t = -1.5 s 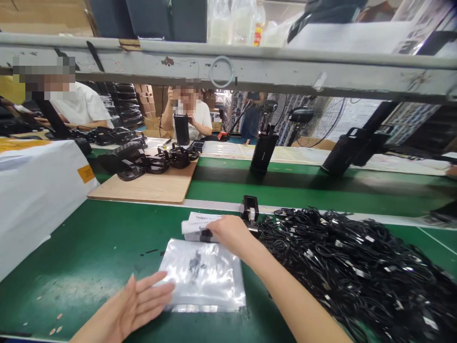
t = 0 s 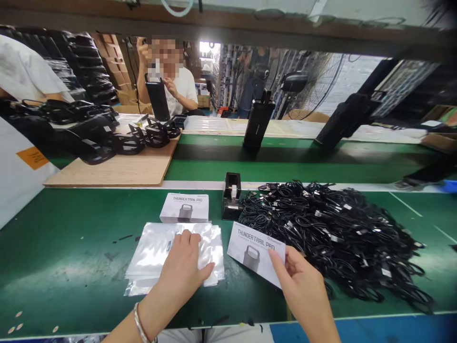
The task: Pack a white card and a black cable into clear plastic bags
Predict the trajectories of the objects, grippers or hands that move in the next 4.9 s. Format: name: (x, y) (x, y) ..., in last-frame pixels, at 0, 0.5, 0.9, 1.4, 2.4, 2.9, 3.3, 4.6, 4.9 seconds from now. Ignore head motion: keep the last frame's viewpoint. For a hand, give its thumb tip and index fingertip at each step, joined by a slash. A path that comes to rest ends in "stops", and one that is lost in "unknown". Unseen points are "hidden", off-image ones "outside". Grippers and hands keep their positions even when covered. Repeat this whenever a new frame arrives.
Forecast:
white printed card: (256, 254) (259, 256) (260, 259) (260, 259) (261, 260) (262, 260) (265, 261) (270, 260) (275, 259)
bunch of clear plastic bags: (176, 255) (176, 255) (176, 255) (176, 255) (176, 255) (176, 255) (176, 255) hidden (192, 241)
left hand: (206, 260)/(200, 243) (195, 256)/(200, 249) (198, 256)/(199, 245) (186, 256)/(208, 242) (192, 255)/(208, 237) (211, 265)/(209, 247) (199, 261)/(205, 233) unknown
right hand: (271, 251)/(270, 259) (273, 256)/(272, 265) (275, 258)/(271, 261) (275, 259)/(275, 271) (275, 260)/(274, 269) (277, 261)/(275, 268) (279, 261)/(281, 274) (286, 263)/(284, 268) (292, 260)/(288, 259)

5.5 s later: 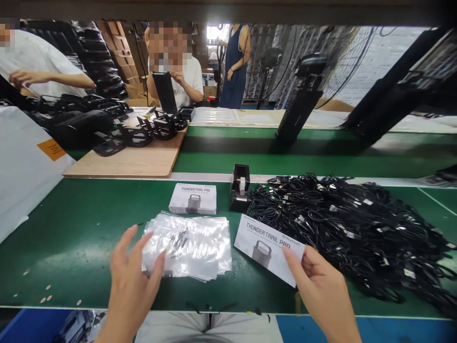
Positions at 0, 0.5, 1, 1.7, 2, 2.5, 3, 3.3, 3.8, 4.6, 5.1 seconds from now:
white printed card: (268, 250) (264, 251) (247, 250) (240, 275) (238, 275) (240, 272) (232, 272) (208, 253) (179, 236) stops
coiled black cable: hidden hidden hidden hidden hidden hidden hidden hidden hidden (269, 201) (234, 231)
left hand: (165, 252)/(158, 232) (211, 250)/(206, 252) (207, 246)/(206, 258) (207, 252)/(208, 253) (208, 254)/(208, 254) (206, 254)/(209, 252) (210, 255)/(209, 257) (211, 255)/(211, 261) (200, 248)/(201, 255) (203, 246)/(204, 255) (204, 246)/(205, 253)
right hand: (284, 251)/(285, 260) (280, 253)/(280, 261) (264, 249)/(258, 244) (254, 267)/(251, 272) (252, 268)/(249, 275) (256, 265)/(255, 277) (248, 271)/(242, 279) (224, 253)/(230, 258) (209, 218)/(208, 223) (271, 200)/(269, 199) (241, 227)/(235, 229)

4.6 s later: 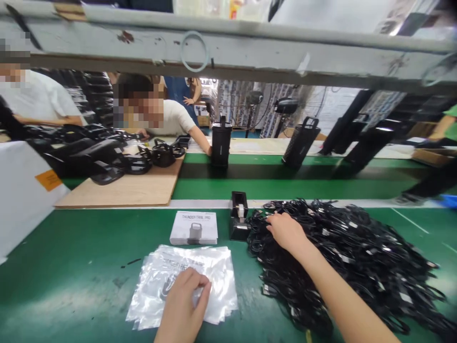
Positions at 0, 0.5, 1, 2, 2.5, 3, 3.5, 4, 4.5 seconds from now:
white printed card: (181, 273) (181, 273) (187, 277) (171, 276) (203, 309) (200, 275) (203, 273) (200, 269) (197, 266)
clear plastic bag: (186, 278) (184, 279) (187, 282) (171, 276) (202, 308) (200, 276) (204, 278) (201, 277) (198, 275)
coiled black cable: (267, 227) (238, 262) (226, 288) (169, 280) (199, 324) (200, 288) (203, 290) (200, 285) (199, 284)
left hand: (208, 282)/(209, 292) (208, 281)/(209, 290) (208, 280)/(209, 289) (154, 238)/(164, 223) (195, 263)/(198, 270) (197, 252)/(200, 248) (172, 234)/(190, 228) (196, 251)/(196, 250) (193, 250)/(192, 248)
right hand: (269, 226)/(266, 225) (245, 257)/(239, 260) (234, 291)/(227, 290) (165, 258)/(179, 252) (217, 290)/(235, 275) (222, 247)/(216, 249) (227, 251)/(211, 250) (234, 236)/(233, 233) (243, 222)/(242, 232)

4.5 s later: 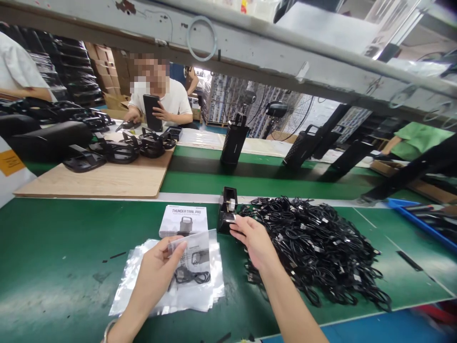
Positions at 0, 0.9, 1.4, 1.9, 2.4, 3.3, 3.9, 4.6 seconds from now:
white printed card: (184, 220) (184, 220) (184, 220) (178, 223) (180, 224) (241, 271) (228, 273) (223, 288)
right hand: (235, 216)/(234, 226) (195, 251)/(202, 271) (186, 238)/(184, 224) (187, 230)/(189, 227) (188, 230)/(186, 235) (254, 266)/(253, 272) (243, 274)/(240, 281) (237, 284)/(234, 291)

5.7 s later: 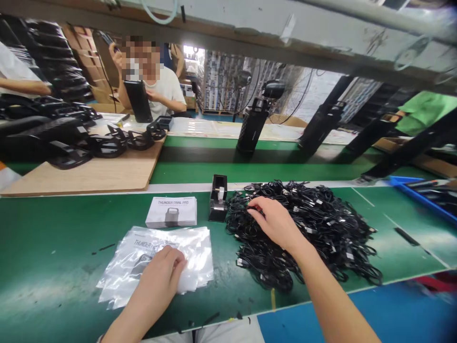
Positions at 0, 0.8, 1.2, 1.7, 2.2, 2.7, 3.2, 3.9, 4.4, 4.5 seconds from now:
white printed card: (154, 255) (155, 260) (141, 266) (162, 301) (165, 248) (164, 247) (166, 242) (167, 242) hidden hidden
clear plastic bag: (163, 260) (159, 264) (140, 268) (161, 298) (166, 254) (165, 254) (167, 248) (168, 246) hidden hidden
coiled black cable: (253, 212) (174, 250) (145, 254) (151, 327) (162, 264) (164, 261) (167, 259) (166, 261) hidden hidden
left hand: (183, 260)/(184, 269) (183, 254)/(183, 262) (132, 222)/(141, 224) (160, 247)/(165, 247) (155, 227)/(163, 223) (154, 225)/(156, 216) (158, 224)/(156, 235) (161, 231)/(163, 235) unknown
right hand: (246, 214)/(244, 212) (187, 247)/(182, 261) (145, 235)/(154, 238) (171, 279)/(186, 267) (191, 224)/(186, 225) (192, 226)/(176, 232) (217, 198)/(217, 206) (176, 231)/(178, 248) (172, 232)/(169, 215) (172, 228)/(166, 212)

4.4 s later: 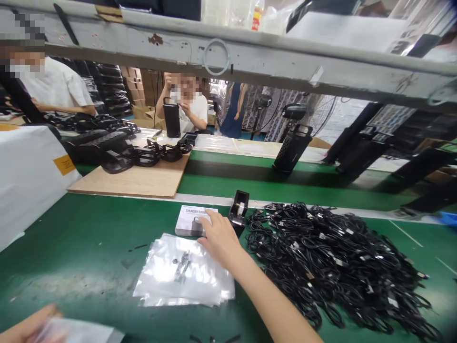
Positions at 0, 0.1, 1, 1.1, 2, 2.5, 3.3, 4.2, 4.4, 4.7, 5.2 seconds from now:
white printed card: (194, 220) (194, 221) (243, 252) (253, 263) (246, 277) (247, 279) (240, 297) (193, 257) stops
coiled black cable: hidden hidden hidden hidden hidden hidden hidden hidden (298, 253) (272, 246) (222, 276)
right hand: (201, 241)/(199, 224) (200, 237)/(196, 220) (258, 258)/(257, 263) (267, 269)/(265, 274) (258, 287)/(255, 293) (258, 286)/(257, 289) (249, 302)/(247, 304) (274, 255)/(266, 246) (302, 255)/(297, 251) (271, 245)/(266, 238) (229, 277)/(221, 271)

